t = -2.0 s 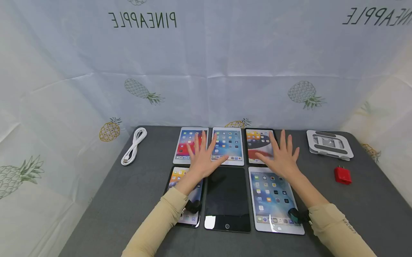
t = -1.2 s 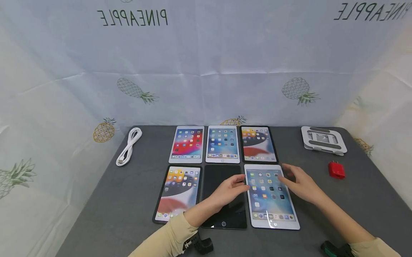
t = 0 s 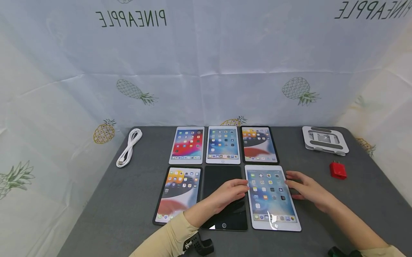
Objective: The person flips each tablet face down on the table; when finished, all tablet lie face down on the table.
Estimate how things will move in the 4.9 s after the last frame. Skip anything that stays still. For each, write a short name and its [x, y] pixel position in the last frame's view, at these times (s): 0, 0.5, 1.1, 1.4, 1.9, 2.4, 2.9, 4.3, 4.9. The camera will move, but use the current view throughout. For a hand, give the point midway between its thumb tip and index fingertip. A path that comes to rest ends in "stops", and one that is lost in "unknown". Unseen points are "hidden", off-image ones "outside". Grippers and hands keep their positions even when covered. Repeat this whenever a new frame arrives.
white tablet with gold back: [272, 196] [272, 196] [274, 196] [276, 195] [271, 191] [264, 190] [259, 188] [245, 188] [239, 188]
left hand: [249, 188] [249, 188] [250, 189] [253, 191] [260, 196] [273, 184] [266, 182] [252, 198] [244, 201]
right hand: [288, 180] [289, 180] [292, 177] [291, 171] [281, 160] [270, 160] [260, 159] [236, 154] [230, 156]

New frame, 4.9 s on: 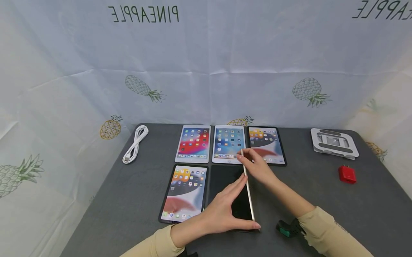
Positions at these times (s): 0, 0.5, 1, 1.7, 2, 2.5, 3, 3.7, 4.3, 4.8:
white tablet with gold back: [248, 189] [248, 191] [255, 193] [271, 197] [277, 198] [280, 199] stops
left hand: [253, 202] [246, 202] [247, 204] [259, 210] [264, 214] [267, 218] [266, 219] [238, 185] [215, 182] [212, 181]
right hand: [238, 156] [236, 157] [238, 160] [252, 165] [257, 169] [261, 173] [261, 174] [253, 175] [249, 182] [249, 183]

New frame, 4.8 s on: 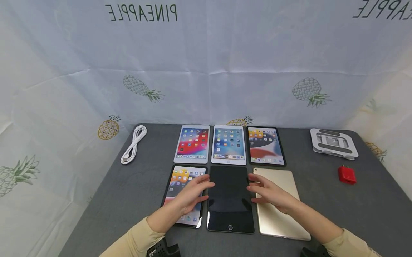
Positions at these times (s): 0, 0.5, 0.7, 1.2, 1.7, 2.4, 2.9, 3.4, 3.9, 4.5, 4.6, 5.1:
black-screen tablet with gray back: [230, 198] [230, 197] [232, 196] [233, 195] [231, 194] [229, 193] [238, 192] [245, 195] [249, 197] [248, 198] [248, 198] [237, 199]
left hand: [211, 181] [213, 184] [215, 183] [216, 182] [220, 179] [229, 182] [248, 215] [260, 225] [269, 228] [270, 231] [270, 231] [261, 232]
right hand: [249, 184] [248, 185] [240, 180] [214, 162] [214, 161] [222, 155] [231, 155] [243, 157] [252, 157] [253, 159] [252, 159] [244, 163]

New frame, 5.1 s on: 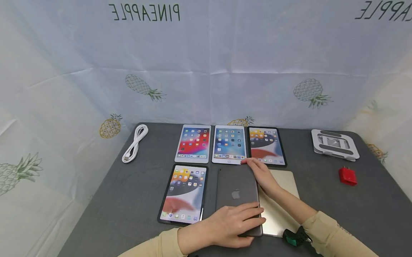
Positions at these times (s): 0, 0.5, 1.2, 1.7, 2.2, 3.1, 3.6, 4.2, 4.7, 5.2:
left hand: [261, 232] [255, 234] [254, 231] [254, 230] [254, 231] [212, 195] [171, 180] [166, 178] [169, 174] [175, 168]
right hand: [245, 163] [241, 168] [238, 171] [239, 174] [238, 174] [221, 175] [211, 185] [210, 188] [208, 188] [204, 190]

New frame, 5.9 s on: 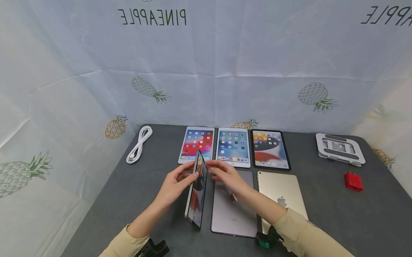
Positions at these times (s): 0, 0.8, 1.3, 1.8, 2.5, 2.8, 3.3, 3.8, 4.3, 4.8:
black-bezel tablet with silver-gray back: [197, 189] [200, 189] [202, 189] [207, 190] [208, 192] [205, 192] [196, 194] [191, 194] stops
left hand: [195, 170] [200, 174] [206, 189] [214, 212] [222, 217] [220, 219] [212, 219] [207, 220] stops
right hand: [207, 167] [200, 154] [203, 155] [209, 156] [215, 158] [214, 160] [212, 164] [209, 167] stops

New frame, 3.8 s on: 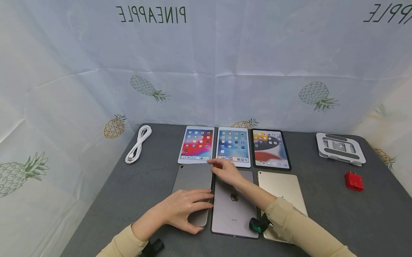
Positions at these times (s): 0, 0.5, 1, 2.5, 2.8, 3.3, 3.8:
left hand: [207, 221] [206, 222] [206, 223] [194, 160] [179, 150] stops
right hand: [209, 167] [209, 166] [209, 168] [209, 156] stops

